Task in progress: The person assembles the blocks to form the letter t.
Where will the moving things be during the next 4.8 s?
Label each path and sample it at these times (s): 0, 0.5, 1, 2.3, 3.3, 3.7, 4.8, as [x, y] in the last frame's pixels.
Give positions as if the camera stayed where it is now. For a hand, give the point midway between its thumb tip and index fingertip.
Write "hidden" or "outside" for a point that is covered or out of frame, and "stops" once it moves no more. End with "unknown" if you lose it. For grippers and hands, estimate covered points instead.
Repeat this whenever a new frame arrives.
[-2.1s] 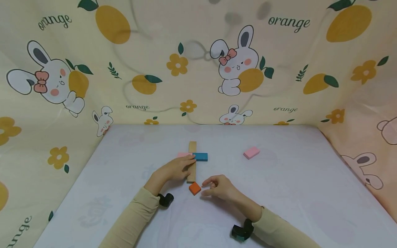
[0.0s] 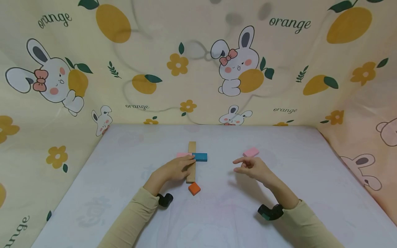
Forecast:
right hand: [238, 166] [245, 159] [251, 155] [258, 150] [255, 152] stops

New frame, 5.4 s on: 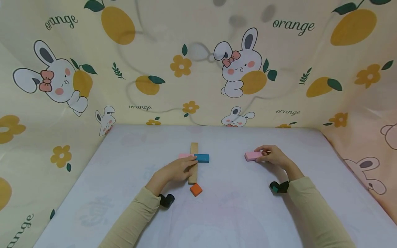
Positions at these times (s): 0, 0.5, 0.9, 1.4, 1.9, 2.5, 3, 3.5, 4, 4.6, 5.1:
pink rectangular block: [253, 156] [253, 157] [252, 159] [251, 161] [249, 166] [244, 171] [238, 175] [232, 179] [226, 184] [222, 188] [218, 191]
right hand: [259, 156] [259, 157] [257, 159] [257, 162] [254, 168] [249, 173] [244, 176] [238, 181] [232, 186] [227, 189] [224, 192]

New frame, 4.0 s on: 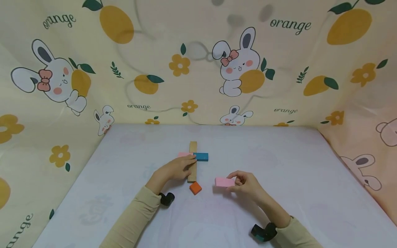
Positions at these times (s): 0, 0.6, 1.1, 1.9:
pink rectangular block: [225, 183] [221, 186] [217, 189] hidden
right hand: [231, 184] [226, 187] [223, 191] unknown

